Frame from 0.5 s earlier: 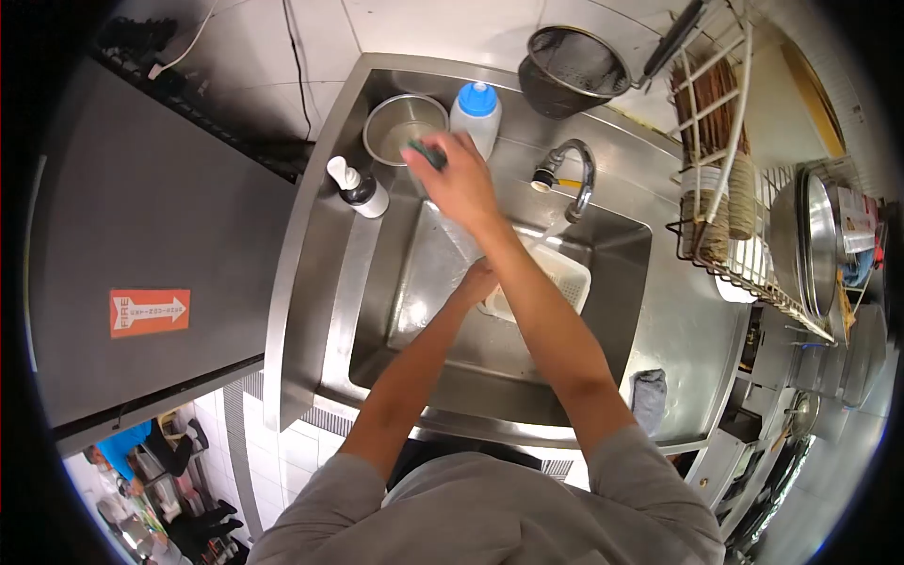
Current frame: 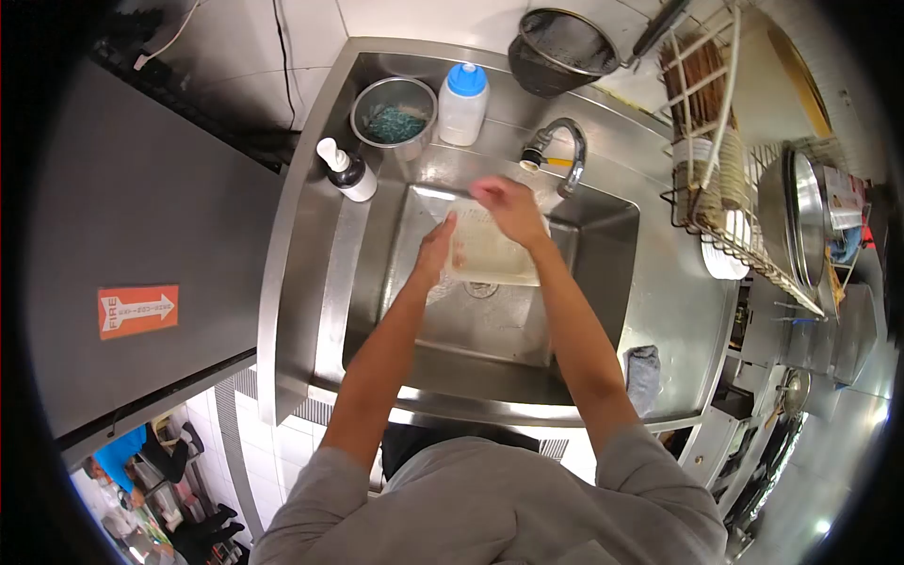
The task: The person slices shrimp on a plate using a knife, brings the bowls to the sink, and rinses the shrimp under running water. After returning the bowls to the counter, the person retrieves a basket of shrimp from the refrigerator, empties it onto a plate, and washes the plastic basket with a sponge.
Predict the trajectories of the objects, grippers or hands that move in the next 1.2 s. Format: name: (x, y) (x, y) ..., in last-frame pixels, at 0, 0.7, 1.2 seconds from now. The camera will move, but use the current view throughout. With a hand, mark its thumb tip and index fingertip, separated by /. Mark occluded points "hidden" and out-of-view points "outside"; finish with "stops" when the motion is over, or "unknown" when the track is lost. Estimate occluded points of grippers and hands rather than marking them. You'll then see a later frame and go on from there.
white plastic basket: (493, 246) (495, 247) (452, 301)
left hand: (455, 212)/(463, 218) (481, 237)/(467, 206) (437, 340)/(462, 309)
right hand: (472, 187)/(473, 179) (551, 183)/(554, 164) (471, 304)/(478, 263)

